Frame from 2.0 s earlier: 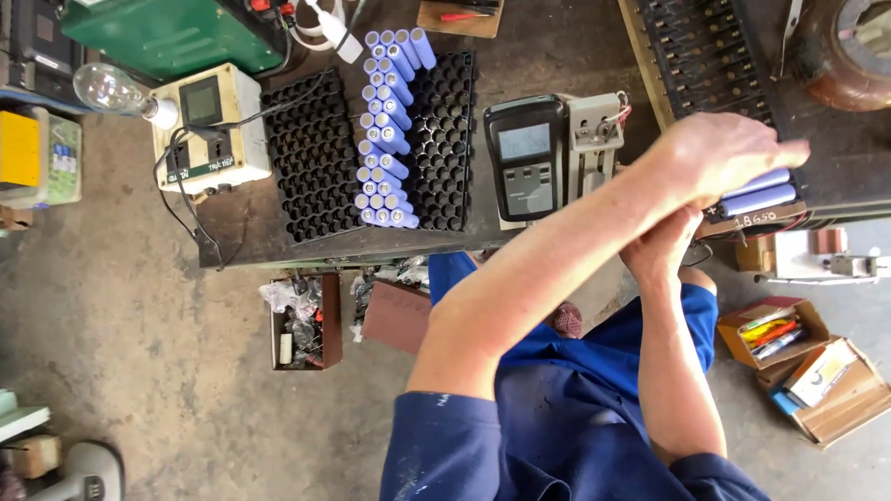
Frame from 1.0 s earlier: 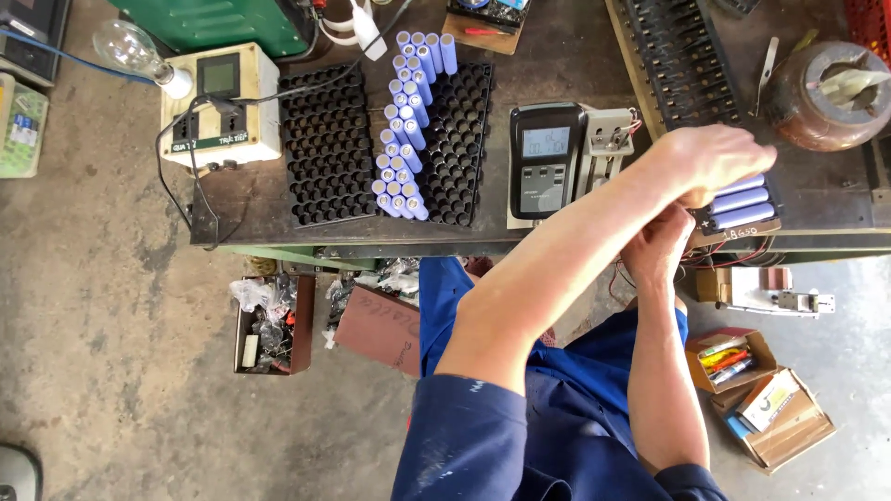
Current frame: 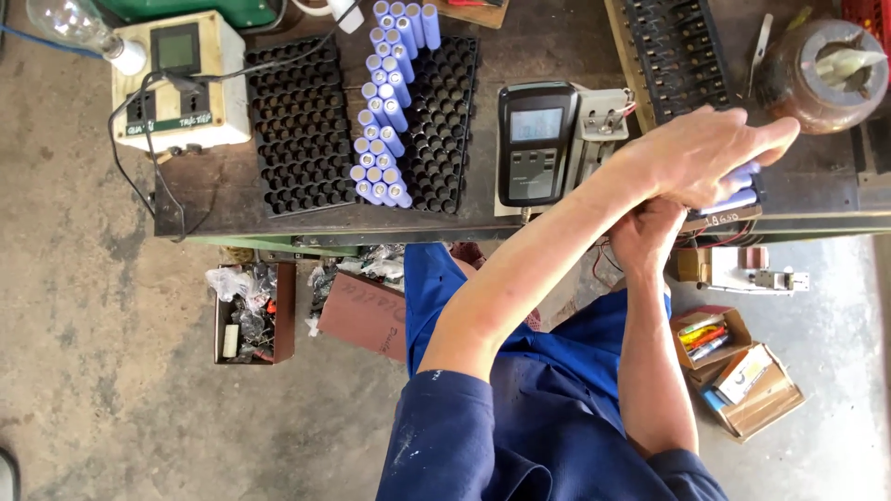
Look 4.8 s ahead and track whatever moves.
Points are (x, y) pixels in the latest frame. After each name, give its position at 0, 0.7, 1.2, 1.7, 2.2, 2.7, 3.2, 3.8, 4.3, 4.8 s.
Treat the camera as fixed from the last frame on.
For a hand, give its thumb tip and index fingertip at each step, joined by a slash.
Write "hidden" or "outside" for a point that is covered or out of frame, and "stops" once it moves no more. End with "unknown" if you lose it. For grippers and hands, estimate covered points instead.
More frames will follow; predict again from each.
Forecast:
purple cylindrical battery cell: (742, 171) (639, 181) (629, 161) (607, 154) (607, 156) (607, 159) (602, 164) stops
left hand: (723, 175)/(759, 158) (626, 196)/(620, 204) (598, 127)/(603, 120) (605, 121)/(602, 120) (605, 128)/(598, 132) (612, 128)/(601, 131) (505, 122)/(526, 64) (496, 119)/(525, 66) (494, 122)/(522, 66) (509, 128)/(531, 68)
right hand: (628, 182)/(624, 168) (612, 184)/(655, 155) (594, 176)/(637, 152) (585, 166)/(614, 144) (587, 166)/(615, 148) (587, 167)/(618, 147) (587, 174)/(612, 155) (581, 176)/(608, 158) stops

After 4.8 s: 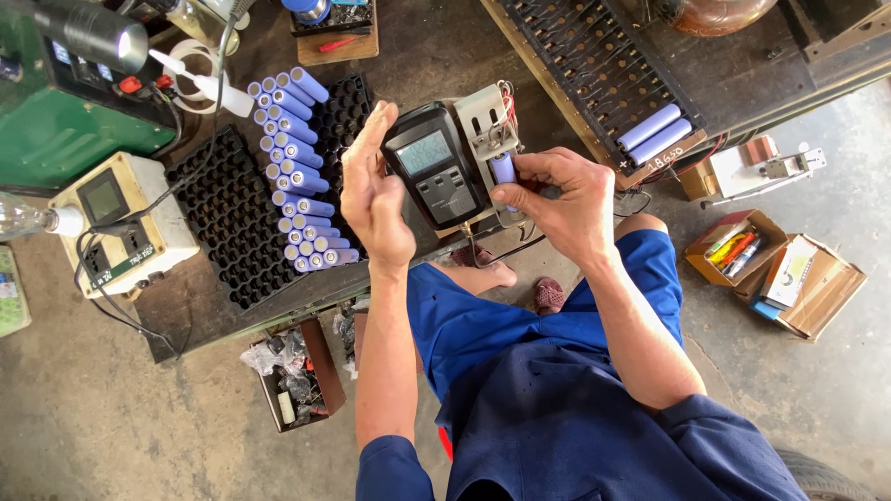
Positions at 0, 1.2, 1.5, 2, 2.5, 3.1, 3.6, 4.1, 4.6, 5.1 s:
purple cylindrical battery cell: (504, 173) (501, 171) (542, 189) (383, 256) (281, 193) (299, 172) hidden hidden hidden hidden
left hand: (393, 181)/(384, 121) (466, 147)/(472, 157) (514, 226)/(517, 191) (397, 262)/(407, 255) (276, 202)/(278, 182) (287, 197)/(307, 188) (368, 167)/(382, 164) (665, 152)/(702, 126) (647, 191)/(706, 123) (666, 94)/(671, 70)
right hand: (490, 190)/(511, 163) (493, 181)/(504, 162) (522, 199)/(534, 183) (531, 223)/(536, 209) (528, 162)/(530, 159) (531, 158)/(533, 152) (544, 158)/(539, 159) (520, 145)/(504, 137) (546, 193)/(534, 175) (571, 164)/(563, 142)

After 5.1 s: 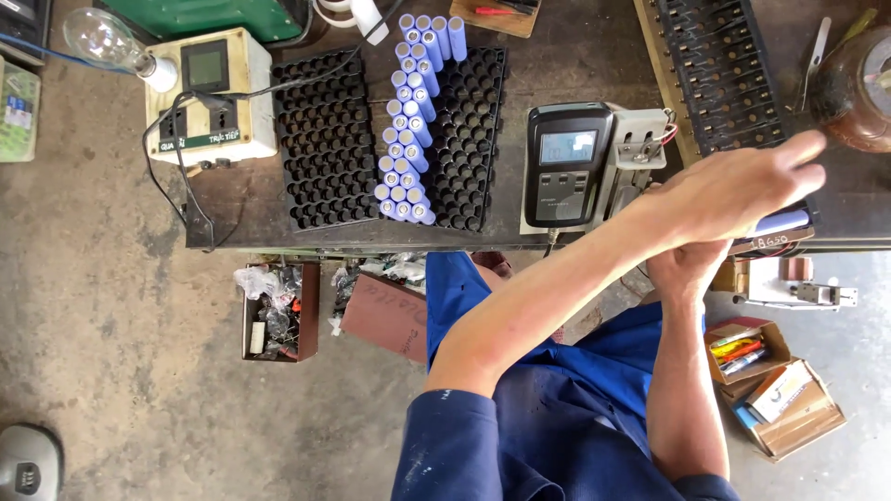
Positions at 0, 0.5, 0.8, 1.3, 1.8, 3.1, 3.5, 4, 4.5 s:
purple cylindrical battery cell: hidden (678, 212) (663, 193) (660, 197) (633, 206) (646, 189) (643, 189) (633, 200) (633, 196)
left hand: (812, 184)/(818, 164) (656, 236)/(647, 249) (633, 192)/(638, 168) (621, 159)/(630, 144) (620, 154)/(636, 145) (643, 161)/(641, 151) (646, 160)/(642, 161) (632, 156)/(634, 158) (600, 180)/(629, 131)
right hand: (693, 213)/(689, 190) (673, 209)/(710, 194) (654, 189)/(688, 181) (646, 187)/(693, 182) (610, 206)/(655, 186) (631, 198)/(658, 177) (633, 195)/(658, 181) (622, 201)/(656, 179) (620, 203)/(655, 174)

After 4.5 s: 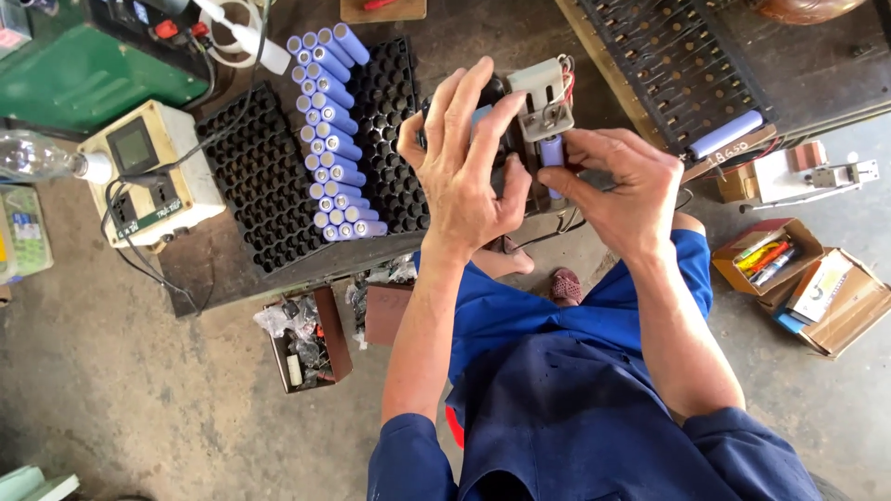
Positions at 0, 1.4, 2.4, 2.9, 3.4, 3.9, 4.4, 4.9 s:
left hand: (511, 157)/(519, 101) (489, 162)/(450, 94) (531, 130)/(527, 137) (510, 158)/(463, 84) (514, 155)/(481, 102) (524, 133)/(529, 138) (527, 125)/(528, 146) (524, 127)/(525, 126)

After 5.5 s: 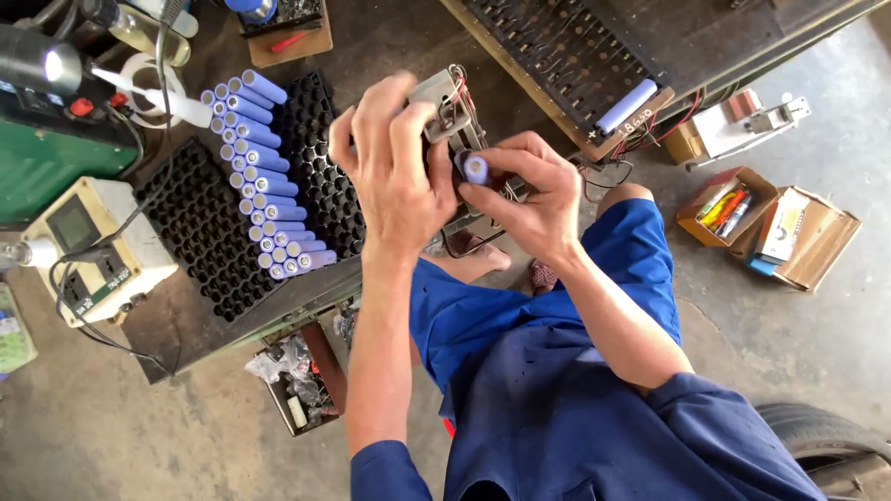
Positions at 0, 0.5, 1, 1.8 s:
purple cylindrical battery cell: (475, 168) (427, 245) (279, 202) hidden
left hand: (444, 138)/(431, 130) (406, 263)/(408, 250) (288, 214)/(296, 210) (280, 219)/(291, 211)
right hand: (465, 185)/(475, 161) (457, 260)/(454, 225) (513, 183)/(521, 156) (516, 172)/(524, 155)

